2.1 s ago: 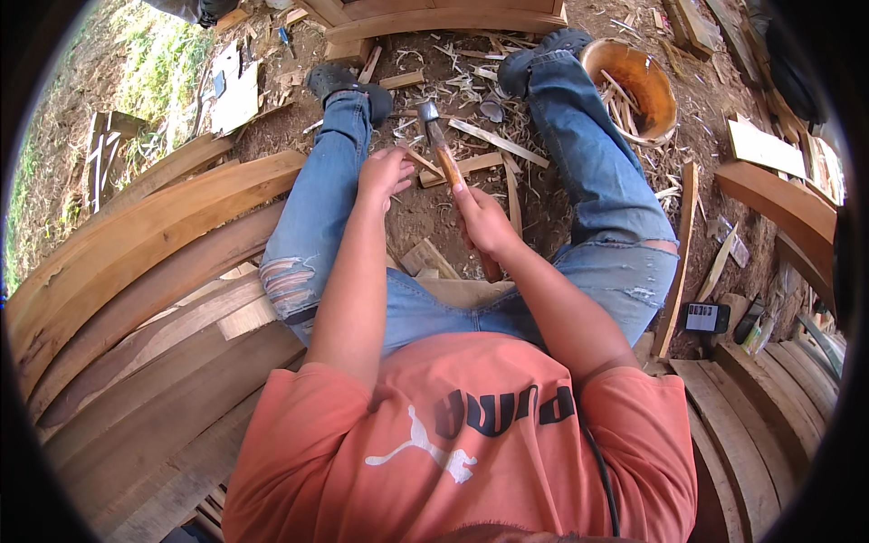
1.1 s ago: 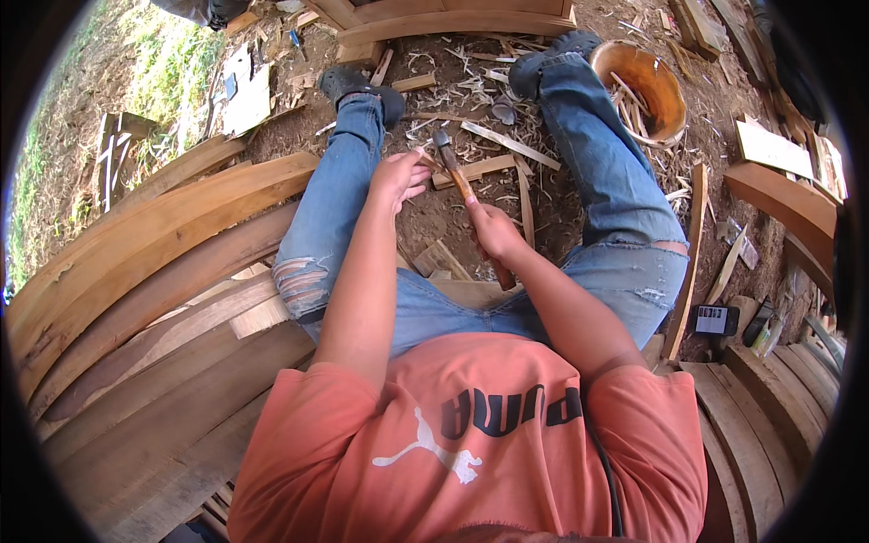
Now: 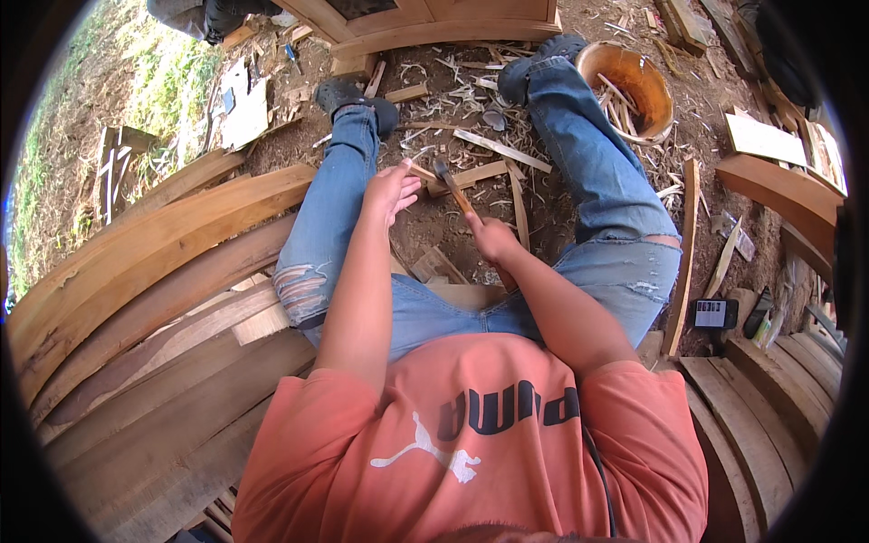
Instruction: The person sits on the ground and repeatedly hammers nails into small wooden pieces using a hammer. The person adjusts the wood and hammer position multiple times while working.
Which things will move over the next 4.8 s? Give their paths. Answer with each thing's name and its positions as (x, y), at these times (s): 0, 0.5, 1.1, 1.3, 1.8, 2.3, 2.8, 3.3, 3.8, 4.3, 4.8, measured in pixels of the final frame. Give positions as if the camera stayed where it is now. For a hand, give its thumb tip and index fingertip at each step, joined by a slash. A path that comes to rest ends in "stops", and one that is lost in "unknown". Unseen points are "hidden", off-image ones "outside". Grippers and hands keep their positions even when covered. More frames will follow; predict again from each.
wooden-handled hammer: (468, 212) (465, 201) (463, 188) (478, 185) (468, 195) (471, 191) (472, 191) (468, 183) (467, 193) stops
small thin wooden stick: (422, 172) (426, 176) (435, 191) (427, 173) (432, 171) (436, 172) (438, 173) (432, 163) stops
left hand: (408, 159)/(409, 168) (410, 162)/(410, 170) (417, 175)/(419, 184) (413, 160)/(414, 171) (417, 161)/(420, 165) (420, 160)/(423, 165) (422, 160)/(426, 165) (414, 147)/(418, 157) stops
right hand: (465, 209)/(472, 228) (466, 201)/(467, 229) (468, 196)/(468, 222) (480, 188)/(478, 216) (469, 197)/(473, 224) stops

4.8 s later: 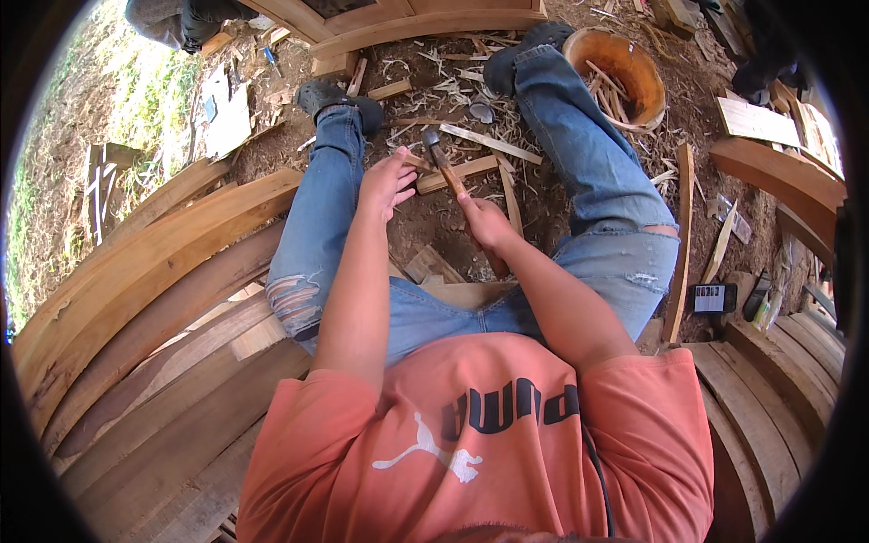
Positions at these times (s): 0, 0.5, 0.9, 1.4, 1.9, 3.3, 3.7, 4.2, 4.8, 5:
wooden-handled hammer: (459, 191) (459, 188) (456, 190) (469, 200) (465, 191) (458, 178) (463, 180) (462, 190) (469, 177) (466, 181)
right hand: (463, 192)/(465, 219) (460, 190)/(464, 214) (456, 194)/(459, 215) (466, 198)/(473, 219) (465, 191)/(470, 217) (461, 182)/(460, 210) (465, 185)/(464, 212) (462, 190)/(467, 219) (470, 175)/(471, 207) (466, 180)/(470, 210)

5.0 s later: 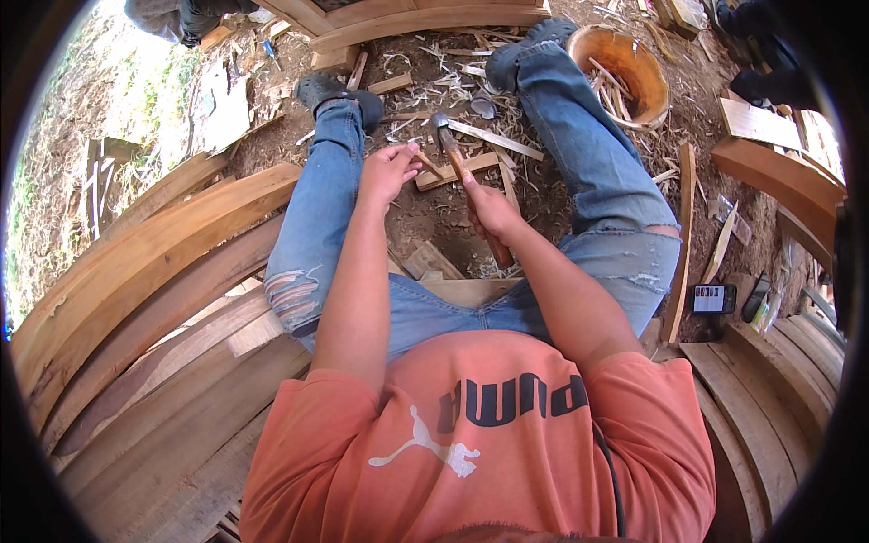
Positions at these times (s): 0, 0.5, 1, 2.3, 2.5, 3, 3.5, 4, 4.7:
wooden-handled hammer: (466, 178) (462, 184) (458, 186) (451, 176) (451, 187) (451, 192) (447, 175) (452, 171) (451, 187)
small thin wooden stick: (426, 162) (421, 160) (415, 160) (411, 158) (404, 155) (402, 154) (412, 156) stops
left hand: (414, 144)/(416, 150) (409, 145)/(409, 149) (400, 143)/(402, 151) (391, 140)/(395, 151) (389, 141)/(394, 152) (388, 140)/(395, 151) (389, 139)/(395, 151) (392, 141)/(392, 151) (393, 140)/(372, 147)
right hand: (466, 177)/(470, 208) (462, 184)/(467, 213) (457, 186)/(461, 216) (457, 181)/(456, 211) (454, 187)/(456, 216) stops

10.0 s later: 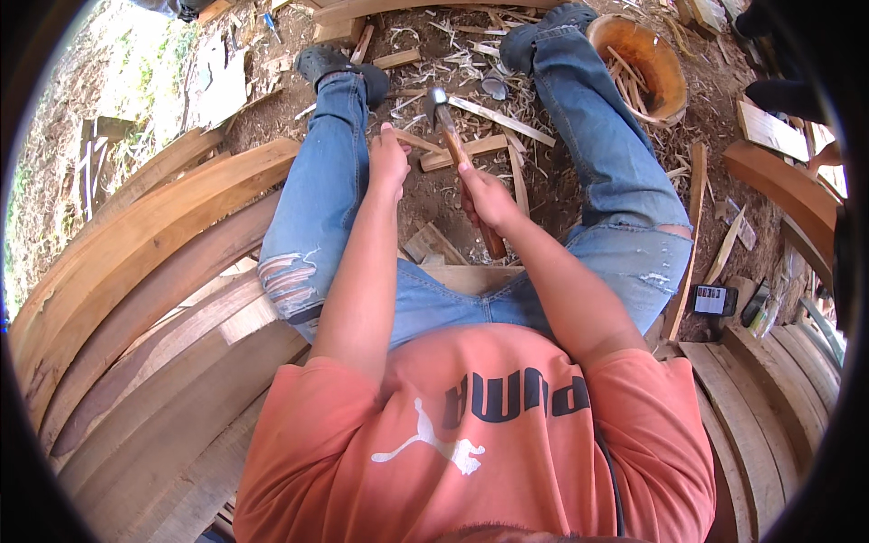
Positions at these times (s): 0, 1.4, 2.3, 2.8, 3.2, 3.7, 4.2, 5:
wooden-handled hammer: (460, 159) (461, 170) (461, 165) (471, 164) (470, 159) (468, 166) (465, 175) (467, 176)
left hand: (385, 125)/(395, 135) (383, 126)/(399, 138) (393, 137)/(406, 144) (423, 133)/(415, 130) (422, 136)/(411, 134) (421, 135)/(410, 136) (421, 133)/(411, 137) (413, 133)/(404, 138)
right hand: (461, 170)/(464, 199) (456, 194)/(464, 200) (457, 191)/(465, 190) (463, 188)/(470, 193) (465, 184)/(469, 190) (458, 188)/(468, 196) (463, 200)/(467, 205) (468, 196)/(473, 203)

